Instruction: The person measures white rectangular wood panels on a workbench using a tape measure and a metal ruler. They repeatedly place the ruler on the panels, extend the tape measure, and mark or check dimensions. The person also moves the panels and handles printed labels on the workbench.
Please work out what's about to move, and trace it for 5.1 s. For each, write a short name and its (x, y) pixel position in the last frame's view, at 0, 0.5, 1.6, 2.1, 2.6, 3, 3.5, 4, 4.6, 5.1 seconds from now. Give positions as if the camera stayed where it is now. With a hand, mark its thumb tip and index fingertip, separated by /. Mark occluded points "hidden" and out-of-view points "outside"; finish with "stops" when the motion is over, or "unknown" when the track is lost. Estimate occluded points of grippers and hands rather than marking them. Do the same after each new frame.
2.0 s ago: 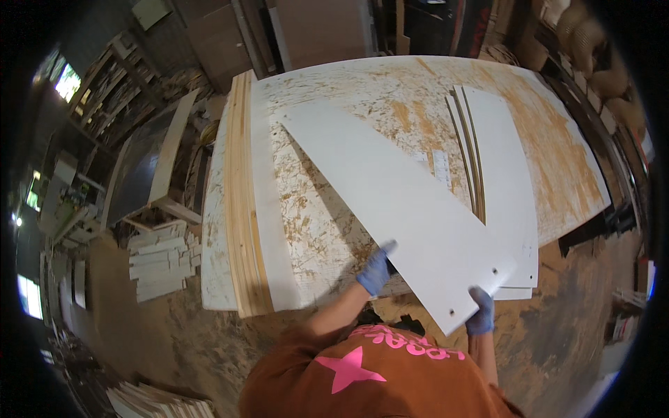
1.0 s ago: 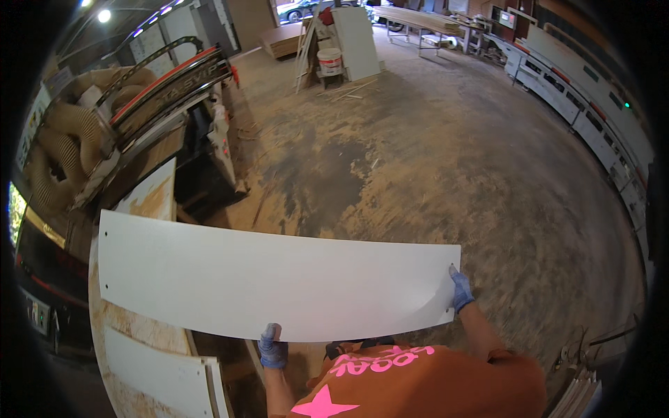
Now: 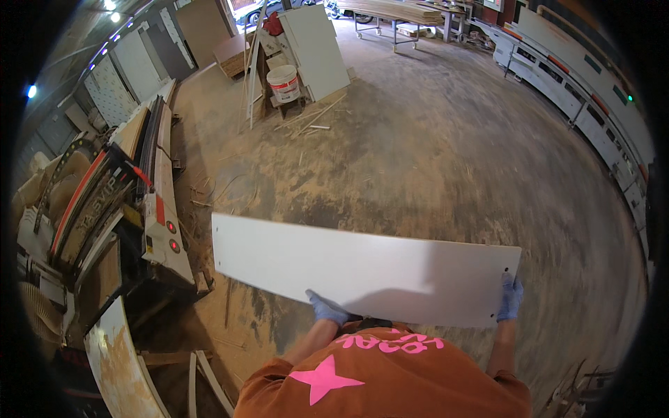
long white panel with drilled holes: (366, 276) (365, 158) (367, 51) (356, 35) (341, 35) (334, 38) (331, 41) stops
left hand: (310, 289)/(333, 283) (317, 189)/(337, 188) (350, 81)/(361, 79) (354, 52)/(364, 50) (339, 64)/(341, 68) (355, 82)/(357, 87) (374, 76)/(376, 81) (376, 75)/(378, 80) (374, 79)/(375, 83) (367, 86)/(368, 90)
right hand: (506, 274)/(505, 270) (453, 129)/(458, 128) (385, 25)/(387, 28) (362, 20)/(362, 19) (343, 27)/(341, 26) (334, 29)/(331, 29) (325, 32)/(323, 31) stops

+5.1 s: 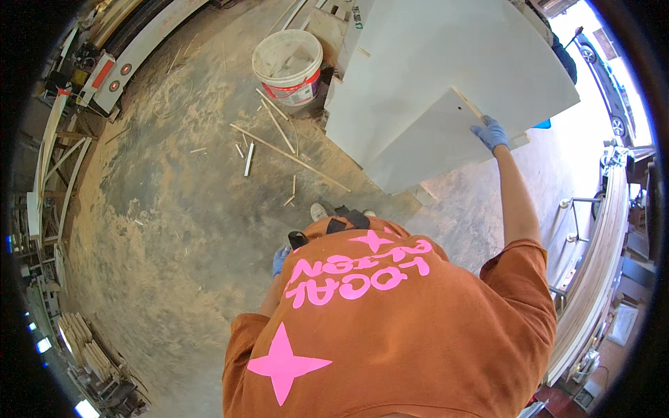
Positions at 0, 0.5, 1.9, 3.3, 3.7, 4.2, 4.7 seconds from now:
long white panel with drilled holes: (431, 146) (395, 132) (402, 102) (390, 97) (385, 85) (396, 121) (424, 149)
left hand: (289, 245)/(288, 245) (272, 242)/(272, 243) (297, 265)/(300, 266) (283, 278)/(286, 280) (274, 271)/(278, 274) (265, 250)/(268, 253) (278, 223)/(280, 226)
right hand: (471, 128)/(482, 117) (421, 108)/(435, 97) (415, 56)/(421, 46) (424, 62)/(422, 46) (414, 62)/(421, 50) (423, 116)/(436, 111) (457, 147)/(467, 139)

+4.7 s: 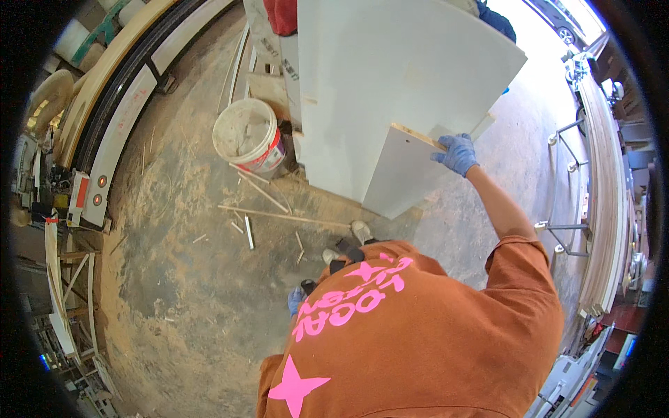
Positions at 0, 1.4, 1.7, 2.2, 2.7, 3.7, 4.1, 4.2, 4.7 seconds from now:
long white panel with drilled holes: (402, 172) (259, 234) (206, 332) (152, 338) (154, 375) (119, 379) (109, 370) (105, 364) (82, 340)
left hand: (300, 284)/(303, 285) (300, 327)/(303, 324) (267, 344)/(268, 335) (199, 369)/(197, 353) (204, 404)/(201, 392) (140, 405)/(136, 396) (115, 389)/(116, 382) (108, 381)/(109, 375) (82, 352)/(83, 348)
right hand: (432, 157)/(439, 144) (265, 242)/(259, 220) (185, 344)/(177, 327) (99, 351)/(98, 346) (106, 356)/(110, 352) (84, 347)/(84, 344) (86, 337)/(86, 337) (86, 334)/(87, 333) (71, 329)/(71, 329)

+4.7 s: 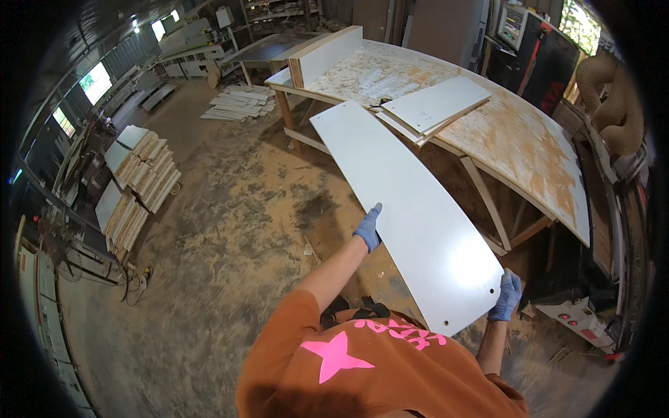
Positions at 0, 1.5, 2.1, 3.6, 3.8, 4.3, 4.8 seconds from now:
long white panel with drilled holes: (410, 209) (343, 69) (327, 51) stops
left hand: (379, 202)/(388, 206) (297, 87)/(285, 83) (298, 72)/(297, 64) (297, 76)/(297, 66) (296, 74)/(296, 66) (296, 63)/(296, 56) (336, 84)/(338, 78)
right hand: (505, 272)/(502, 272) (334, 89)/(340, 89) (305, 66)/(317, 66) (325, 83)/(334, 85) (346, 98)/(356, 98) (366, 100)/(374, 96) (356, 101)/(363, 99)

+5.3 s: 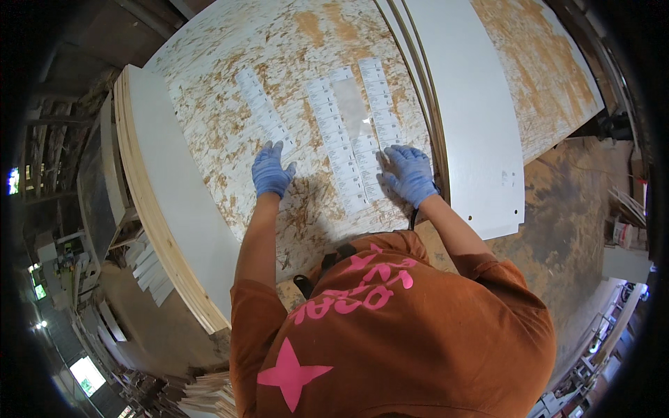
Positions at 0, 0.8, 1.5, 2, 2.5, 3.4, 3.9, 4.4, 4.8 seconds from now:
printed label strip: (380, 104) (390, 100) (303, 176) (318, 205) (304, 207) (293, 195) stops
printed label strip: (263, 113) (281, 130) (276, 145) (271, 166) stops
left hand: (291, 165)/(279, 143) (295, 182)/(293, 173) (324, 199)/(331, 174) (318, 215)/(324, 185) (282, 192)/(276, 166) (266, 171)/(263, 157) (265, 171)/(261, 155) (254, 174)/(258, 154) (249, 177)/(259, 156)
right hand: (384, 175)/(385, 153) (407, 123)/(406, 125) (352, 245)/(347, 240) (348, 234)/(341, 208) (346, 242)/(350, 240) (346, 241)/(350, 242) (346, 246)/(349, 241) (345, 248)/(344, 241) (344, 248)/(343, 242)

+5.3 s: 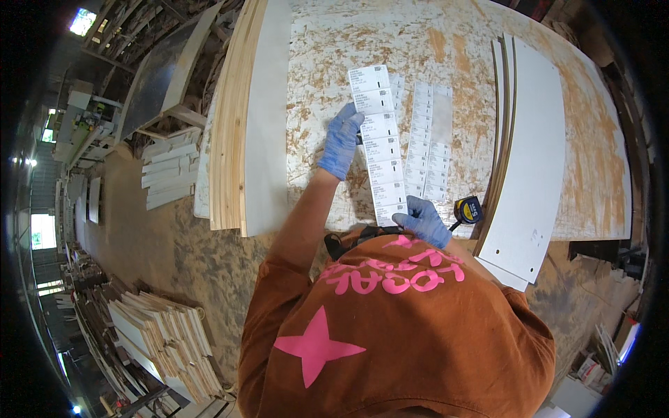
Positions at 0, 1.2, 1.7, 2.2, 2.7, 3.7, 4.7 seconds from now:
printed label strip: (380, 144) (383, 140) (368, 139) (362, 138) (373, 139) stops
half-peeled label strip: (440, 143) (440, 143) (440, 143) (440, 141) (448, 132) (440, 139) (438, 142)
left hand: (361, 114)/(369, 104) (365, 115)/(365, 99) (339, 129)/(338, 117) (334, 126)/(335, 116) (372, 145)/(373, 138) (376, 143)/(381, 132) (379, 132)/(382, 117)
right hand: (393, 216)/(391, 213) (391, 217)/(388, 213) (396, 216)/(395, 203) (416, 203)/(423, 183) (424, 188)/(435, 167) (423, 200)/(428, 183) (423, 202)/(428, 185)

